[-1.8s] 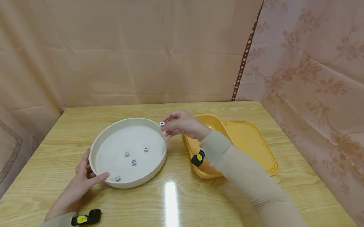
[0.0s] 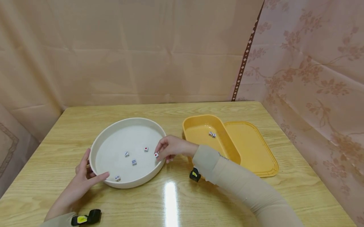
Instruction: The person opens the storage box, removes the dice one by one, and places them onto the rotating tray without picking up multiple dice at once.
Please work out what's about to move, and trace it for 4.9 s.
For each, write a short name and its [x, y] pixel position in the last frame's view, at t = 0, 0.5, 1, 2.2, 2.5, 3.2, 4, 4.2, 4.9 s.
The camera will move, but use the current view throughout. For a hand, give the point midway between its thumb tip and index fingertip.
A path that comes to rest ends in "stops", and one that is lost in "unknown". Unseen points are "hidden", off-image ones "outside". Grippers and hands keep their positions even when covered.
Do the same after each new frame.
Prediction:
white die with red and blue pips: [156, 154] [156, 156] [155, 163] stops
right hand: [157, 158] [157, 158] [157, 157] [163, 139] [167, 134] [186, 120] [204, 119] [206, 121] [207, 126]

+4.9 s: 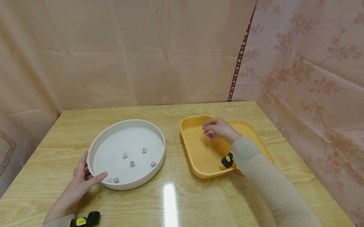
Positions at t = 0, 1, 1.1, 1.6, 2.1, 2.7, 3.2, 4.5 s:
white die with red and blue pips: [208, 134] hidden hidden hidden hidden [204, 138] hidden [193, 134]
right hand: [204, 127] [206, 132] [206, 133] [205, 134] [205, 136] [203, 141] [202, 143] [194, 136]

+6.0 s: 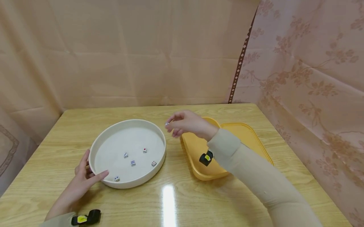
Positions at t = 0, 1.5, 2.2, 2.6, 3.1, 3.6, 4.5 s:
white die with red and blue pips: [167, 124] hidden hidden hidden hidden [130, 141] [131, 141]
right hand: [166, 126] [130, 121] [125, 127] [126, 134] [130, 140] [129, 137] [140, 105]

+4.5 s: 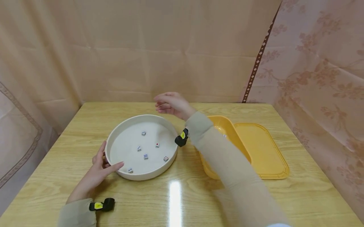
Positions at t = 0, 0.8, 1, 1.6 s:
right hand: [155, 99] [172, 98] [181, 100] [195, 102]

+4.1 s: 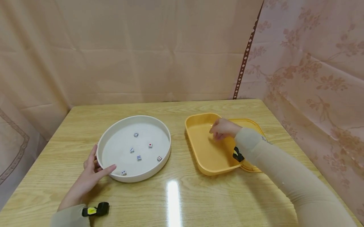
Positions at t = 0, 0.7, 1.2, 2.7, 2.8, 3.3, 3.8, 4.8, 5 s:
white die with red and blue pips: hidden hidden hidden hidden [203, 132] [196, 125] [188, 121] [161, 119] [153, 119]
right hand: [212, 131] [213, 137] [213, 140] [205, 135] [204, 134] [197, 127] [189, 124] [160, 122] [154, 123]

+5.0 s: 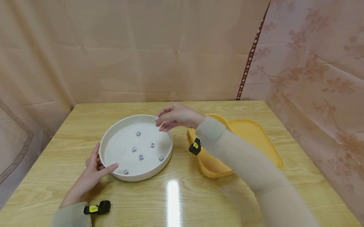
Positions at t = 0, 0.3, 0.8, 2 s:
white die with red and blue pips: [156, 118] [146, 117] [133, 119] [124, 136]
right hand: [157, 121] [146, 120] [134, 122] [124, 137]

